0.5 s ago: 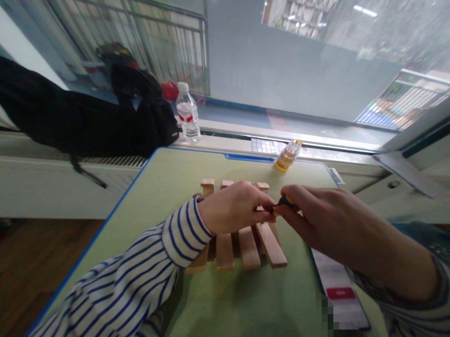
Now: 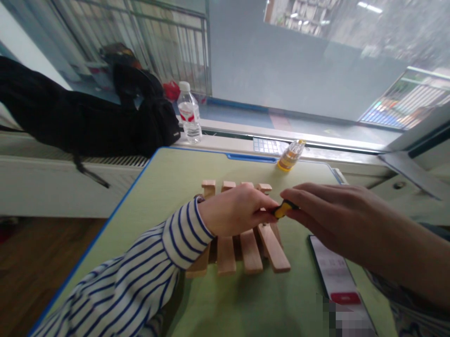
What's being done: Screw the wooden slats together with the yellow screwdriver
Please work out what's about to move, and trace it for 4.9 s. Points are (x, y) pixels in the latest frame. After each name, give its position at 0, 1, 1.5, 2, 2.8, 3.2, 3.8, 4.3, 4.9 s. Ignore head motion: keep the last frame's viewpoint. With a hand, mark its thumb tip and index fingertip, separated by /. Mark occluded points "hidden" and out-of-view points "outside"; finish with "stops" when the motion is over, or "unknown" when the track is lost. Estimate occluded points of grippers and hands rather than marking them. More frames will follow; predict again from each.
right hand: (310, 208)/(285, 207) (298, 220)/(281, 217) (293, 222)/(289, 220) (291, 226)/(279, 209) (285, 216)/(292, 216) (295, 222)/(280, 204) (293, 219)/(290, 217) (286, 219)/(285, 210) (291, 222)/(281, 218)

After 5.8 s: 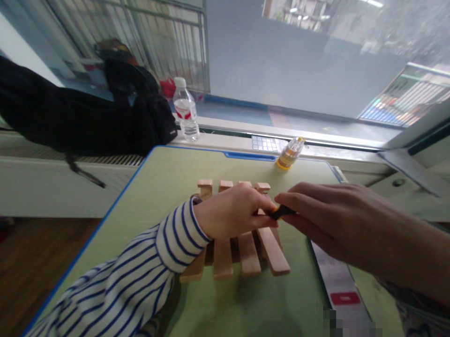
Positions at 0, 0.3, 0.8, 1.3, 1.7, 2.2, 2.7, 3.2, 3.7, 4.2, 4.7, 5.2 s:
right hand: (301, 219)/(286, 215) (299, 215)/(283, 216) (286, 213)/(289, 218) (301, 216)/(279, 206) (293, 217)/(286, 215) (284, 218)/(287, 213) (305, 215)/(280, 212) (288, 216)/(292, 219) (291, 223)/(277, 207) (290, 219)/(280, 211) (282, 217)/(284, 214) (305, 217)/(280, 214)

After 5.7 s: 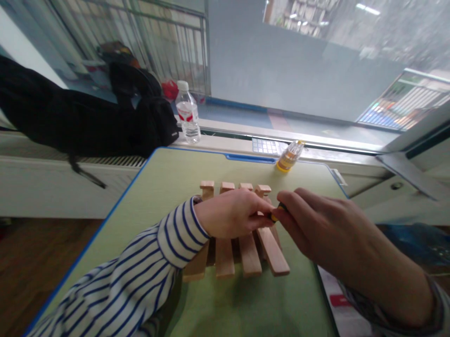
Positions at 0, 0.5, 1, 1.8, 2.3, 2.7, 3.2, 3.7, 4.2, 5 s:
left hand: (274, 224)/(279, 230) (276, 226)/(279, 225) (274, 224)/(277, 230) (278, 227)/(276, 226) (275, 225)/(279, 233) (278, 225)/(275, 222) (275, 225)/(277, 226) (274, 224)/(280, 230) (277, 228)/(280, 226) (281, 230)/(274, 225)
right hand: (292, 219)/(282, 221) (300, 221)/(276, 212) (290, 224)/(288, 222) (304, 219)/(279, 214) (285, 220)/(287, 220) (282, 222)/(278, 213) (306, 219)/(275, 214) (288, 219)/(286, 221) (295, 227)/(275, 215) (280, 220)/(288, 219)

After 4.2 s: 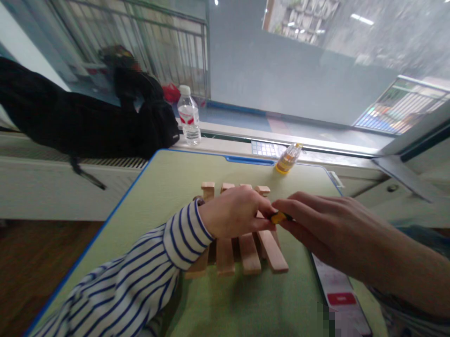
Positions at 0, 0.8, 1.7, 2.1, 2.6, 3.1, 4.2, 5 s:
yellow and black screwdriver: (279, 217) (283, 210) (280, 205) (281, 209) (281, 211) (283, 208) (284, 208) (278, 212)
right hand: (293, 225)/(273, 214) (279, 218)/(286, 218) (287, 218)/(279, 211) (283, 219)/(281, 214) (286, 223)/(284, 220) (281, 218)/(285, 219) (281, 219)/(285, 219) (291, 221)/(278, 218)

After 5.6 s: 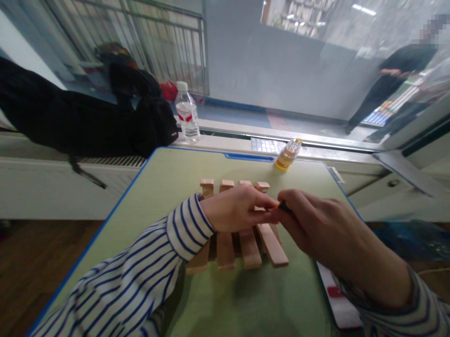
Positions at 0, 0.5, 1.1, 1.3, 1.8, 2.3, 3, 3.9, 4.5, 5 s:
yellow and black screwdriver: (283, 206) (280, 203) (282, 202) (279, 204) (277, 213) (275, 215) (275, 213) (277, 204) (281, 199) (283, 202)
left hand: (281, 221)/(280, 223) (280, 220)/(279, 218) (277, 218)/(278, 221) (276, 218)/(276, 222) (245, 188)/(250, 185) (244, 189)/(249, 184) (268, 204)/(271, 196) (280, 224)/(275, 218) (277, 216)/(276, 221) (278, 217)/(279, 217)
right hand: (281, 217)/(284, 217) (284, 214)/(279, 205) (283, 212)/(287, 215) (278, 214)/(281, 214) (281, 212)/(288, 215) (280, 213)/(285, 213) (277, 209)/(285, 211) (283, 215)/(279, 210) (283, 207)/(284, 208) (288, 213)/(280, 201)

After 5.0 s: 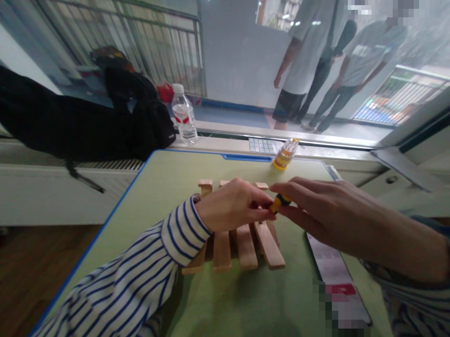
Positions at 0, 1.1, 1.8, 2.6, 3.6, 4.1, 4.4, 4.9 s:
right hand: (285, 212)/(277, 201) (277, 213)/(286, 215) (281, 212)/(283, 211) (276, 214)/(280, 211) (275, 211)/(280, 211) (279, 216)/(271, 197) (283, 214)/(272, 204) (276, 216)/(280, 213)

